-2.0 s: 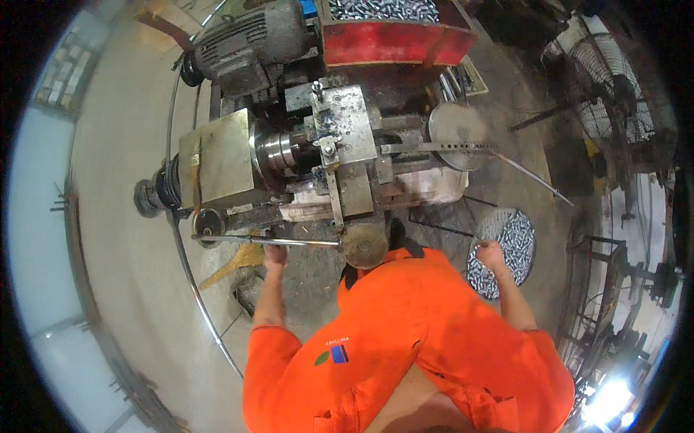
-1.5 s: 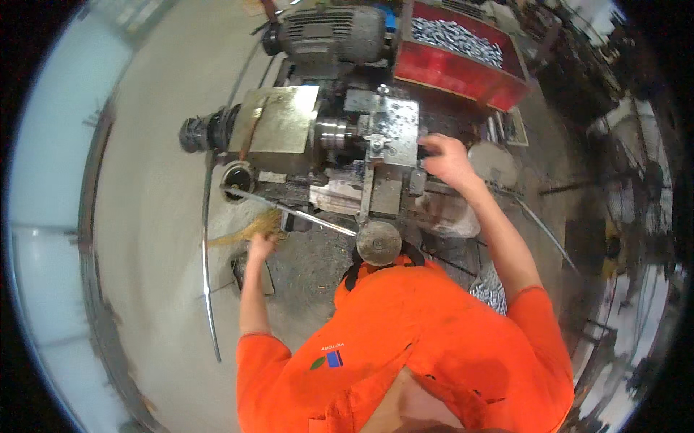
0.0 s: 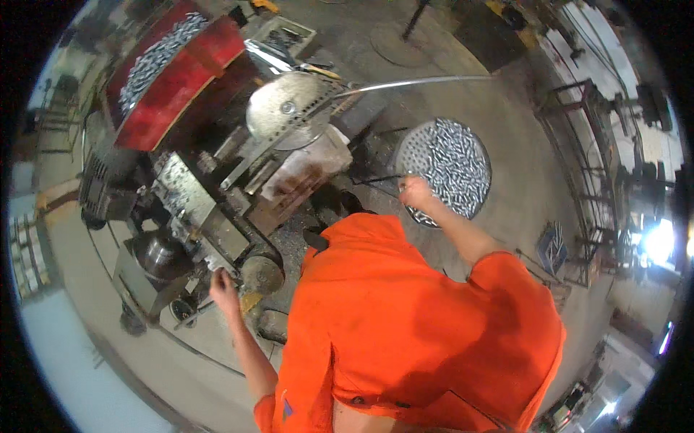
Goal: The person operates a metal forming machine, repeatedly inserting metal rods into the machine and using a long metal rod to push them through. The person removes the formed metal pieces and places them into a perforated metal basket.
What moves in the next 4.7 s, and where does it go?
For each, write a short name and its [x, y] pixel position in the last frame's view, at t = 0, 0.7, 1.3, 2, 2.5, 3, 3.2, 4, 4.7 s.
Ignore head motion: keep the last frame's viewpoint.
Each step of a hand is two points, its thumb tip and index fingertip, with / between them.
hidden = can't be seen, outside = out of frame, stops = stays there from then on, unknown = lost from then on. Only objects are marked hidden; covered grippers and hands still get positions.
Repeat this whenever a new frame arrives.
long curved steel clamping lever: [190, 346] [190, 346] [190, 346] [190, 346] [220, 382] [194, 368] [201, 368] stops
steel feed lever on round disc: [412, 82] [412, 82] [412, 82] [412, 82] [412, 82] [412, 82] [412, 82] [410, 82] [376, 167]
steel tool carriage block: [184, 193] [184, 193] [184, 193] [184, 193] [184, 193] [184, 193] [184, 193] [213, 163] [187, 188]
small shiny metal workpiece: hidden [403, 181] [380, 140] [184, 198] [186, 175] [188, 182] [188, 187] [185, 214] [185, 214]
left hand: [224, 272]/[221, 269] [222, 276]/[215, 271] [229, 265]/[224, 262] [245, 383]/[245, 382] [251, 378]/[248, 380] [219, 383]/[215, 383] [216, 348]/[215, 348] [210, 311]/[212, 311] [199, 297]/[205, 302]
right hand: [402, 196]/[403, 191] [405, 191]/[406, 184] [390, 155]/[374, 153] [182, 224]/[178, 215] [181, 217]/[178, 205] [180, 222]/[175, 217] [191, 228]/[181, 224] [425, 88]/[426, 77] [395, 188]/[399, 181]

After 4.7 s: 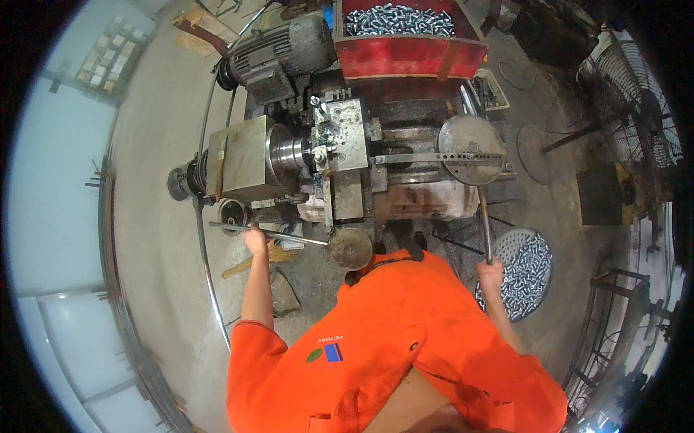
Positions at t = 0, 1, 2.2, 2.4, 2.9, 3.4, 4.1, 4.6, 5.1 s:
long curved steel clamping lever: [205, 271] [205, 271] [205, 271] [221, 283] [225, 282] [220, 258] [227, 285] stops
steel feed lever on round disc: [487, 238] [553, 200] stops
small shiny metal workpiece: [309, 150] [309, 150] [326, 139] [318, 143] [310, 147] hidden hidden hidden hidden
small shiny metal workpiece: hidden hidden hidden hidden hidden hidden hidden [485, 266] [430, 223]
left hand: [254, 220]/[254, 228] [271, 242]/[262, 244] [206, 271]/[203, 268] [222, 316]/[232, 321] [229, 314]/[239, 321] [233, 282]/[231, 290] [298, 221]/[298, 220] [298, 221]/[297, 221] [348, 210]/[351, 213]
right hand: [480, 263]/[484, 260] [503, 222]/[517, 203] [316, 154]/[315, 150] [311, 162]/[310, 158] [310, 163]/[311, 155] [350, 70]/[338, 51] [484, 290]/[488, 280] [476, 279]/[479, 275] [438, 242]/[431, 228]

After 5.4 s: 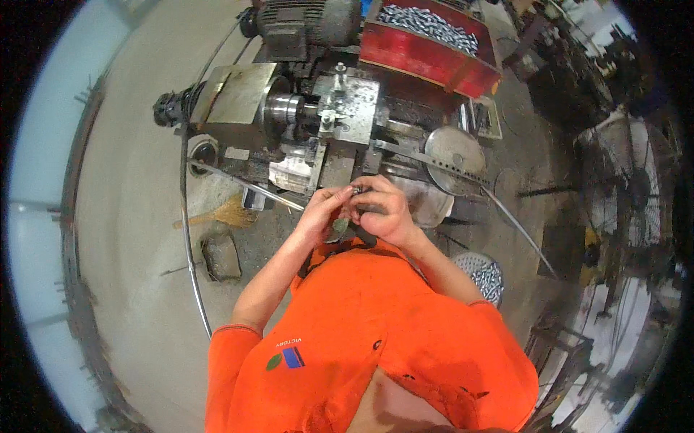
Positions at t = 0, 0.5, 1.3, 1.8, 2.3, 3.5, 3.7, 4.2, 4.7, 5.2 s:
long curved steel clamping lever: [185, 227] [185, 227] [188, 217] [158, 209] stops
steel feed lever on round disc: [522, 231] [522, 231] [522, 231] [522, 231] [522, 231] [452, 248] [453, 248] [523, 222] [524, 228] [524, 228]
small shiny metal workpiece: [357, 191] [305, 187] [304, 114] [309, 110] stops
left hand: [348, 188]/[355, 200] [310, 193]/[311, 189] [204, 256]/[199, 258] [152, 246]/[150, 241] [253, 209]/[250, 203] [228, 172]/[232, 182] [230, 169]/[234, 180] [233, 168]/[236, 185] [253, 206]/[246, 204] [259, 206]/[251, 201]
right hand: [368, 214]/[356, 201] [328, 202]/[322, 195] [317, 125]/[315, 120] [327, 124]/[319, 119] [389, 173]/[384, 153] [438, 272]/[439, 274] [438, 274]/[439, 274] [513, 222]/[525, 215] [440, 278]/[443, 272] [455, 236]/[457, 225]

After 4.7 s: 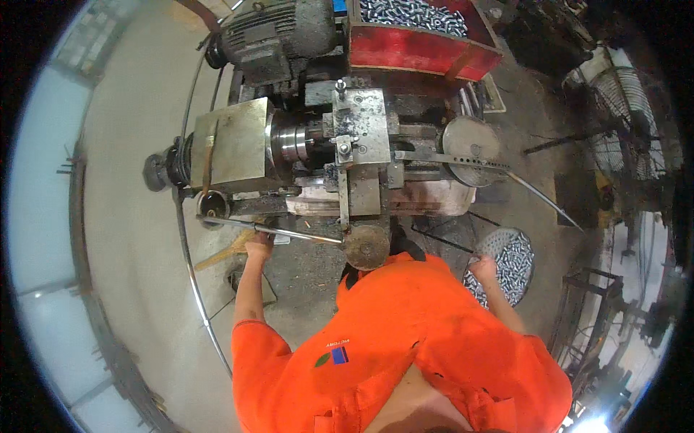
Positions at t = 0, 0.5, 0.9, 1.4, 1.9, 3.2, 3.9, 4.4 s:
long curved steel clamping lever: [191, 271] [191, 271] [191, 271] [221, 282] [213, 271] [204, 282] [226, 305] [226, 305]
small shiny metal workpiece: hidden hidden hidden hidden hidden hidden [374, 188] [334, 140]
left hand: [274, 238]/[266, 237] [280, 236]/[270, 232] [202, 256]/[199, 250] [230, 307]/[239, 311] [234, 301]/[226, 302] [212, 280]/[209, 281] [379, 211]/[391, 218] [263, 244]/[263, 236]
right hand: [474, 261]/[476, 254] [484, 223]/[483, 211] [339, 152]/[332, 140] [322, 154]/[320, 145] [414, 51]/[408, 36] [469, 257]/[475, 258] [409, 240]/[391, 228] [350, 186]/[345, 175]

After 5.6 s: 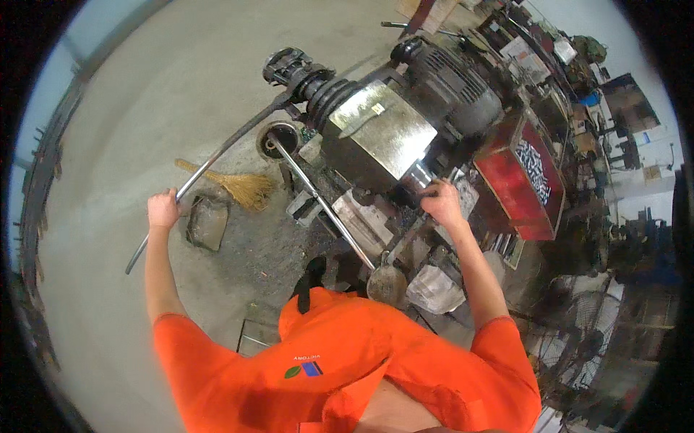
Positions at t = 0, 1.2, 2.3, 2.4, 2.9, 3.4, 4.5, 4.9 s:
long curved steel clamping lever: [193, 179] [233, 179] [233, 179] [233, 179] [233, 179] [233, 179] [233, 179] [246, 211]
steel feed lever on round disc: [507, 349] [507, 349] [453, 338] [452, 337] [496, 340] stops
left hand: [174, 205]/[170, 198] [284, 201]/[280, 193] [296, 167]/[288, 174] [297, 167]/[289, 175] [306, 179]/[297, 195] [290, 202]/[280, 196] [169, 193]/[163, 195] [213, 246]/[211, 255]
right hand: [426, 199]/[424, 191] [478, 314]/[483, 305] [426, 346]/[424, 346] [424, 345]/[422, 345] [487, 334]/[498, 331] [418, 348]/[427, 343] [409, 193]/[410, 185] [433, 196]/[436, 191]

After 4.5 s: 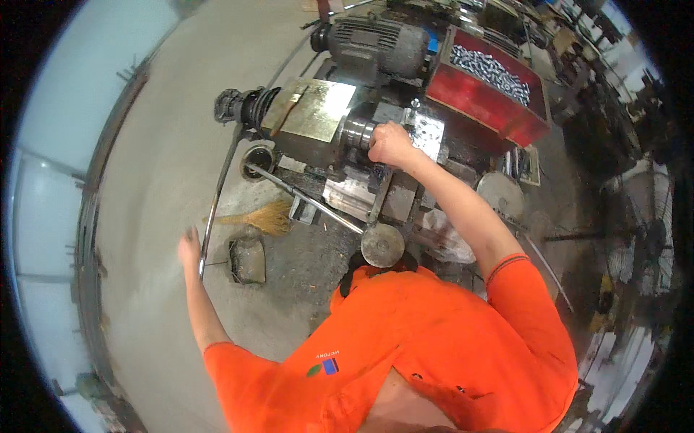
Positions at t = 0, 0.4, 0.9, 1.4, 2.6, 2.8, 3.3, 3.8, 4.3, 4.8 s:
long curved steel clamping lever: [210, 222] [243, 216] [253, 225] [253, 225] [253, 225] [253, 225] [253, 225] [246, 217] [213, 198] [207, 199]
small shiny metal workpiece: [373, 137] [391, 138] hidden hidden hidden hidden hidden hidden hidden hidden
small shiny metal workpiece: hidden hidden hidden [476, 325] [425, 222] [411, 221] [392, 143] [389, 136] [400, 140] [388, 142]
left hand: [195, 228]/[192, 233] [238, 258]/[241, 268] [336, 186]/[333, 181] [331, 193]/[325, 191] [418, 221]/[420, 228] [412, 220]/[402, 232] [263, 202]/[267, 194] [251, 255]/[244, 255] [194, 231]/[193, 224] [307, 217]/[305, 210]
right hand: [377, 152]/[378, 145] [397, 144]/[401, 139] [476, 221]/[479, 202] [471, 329]/[472, 330] [425, 248]/[421, 237] [414, 247]/[408, 234] [398, 156]/[397, 151] [390, 146]/[392, 145] [400, 148]/[400, 146] [453, 216]/[450, 201]

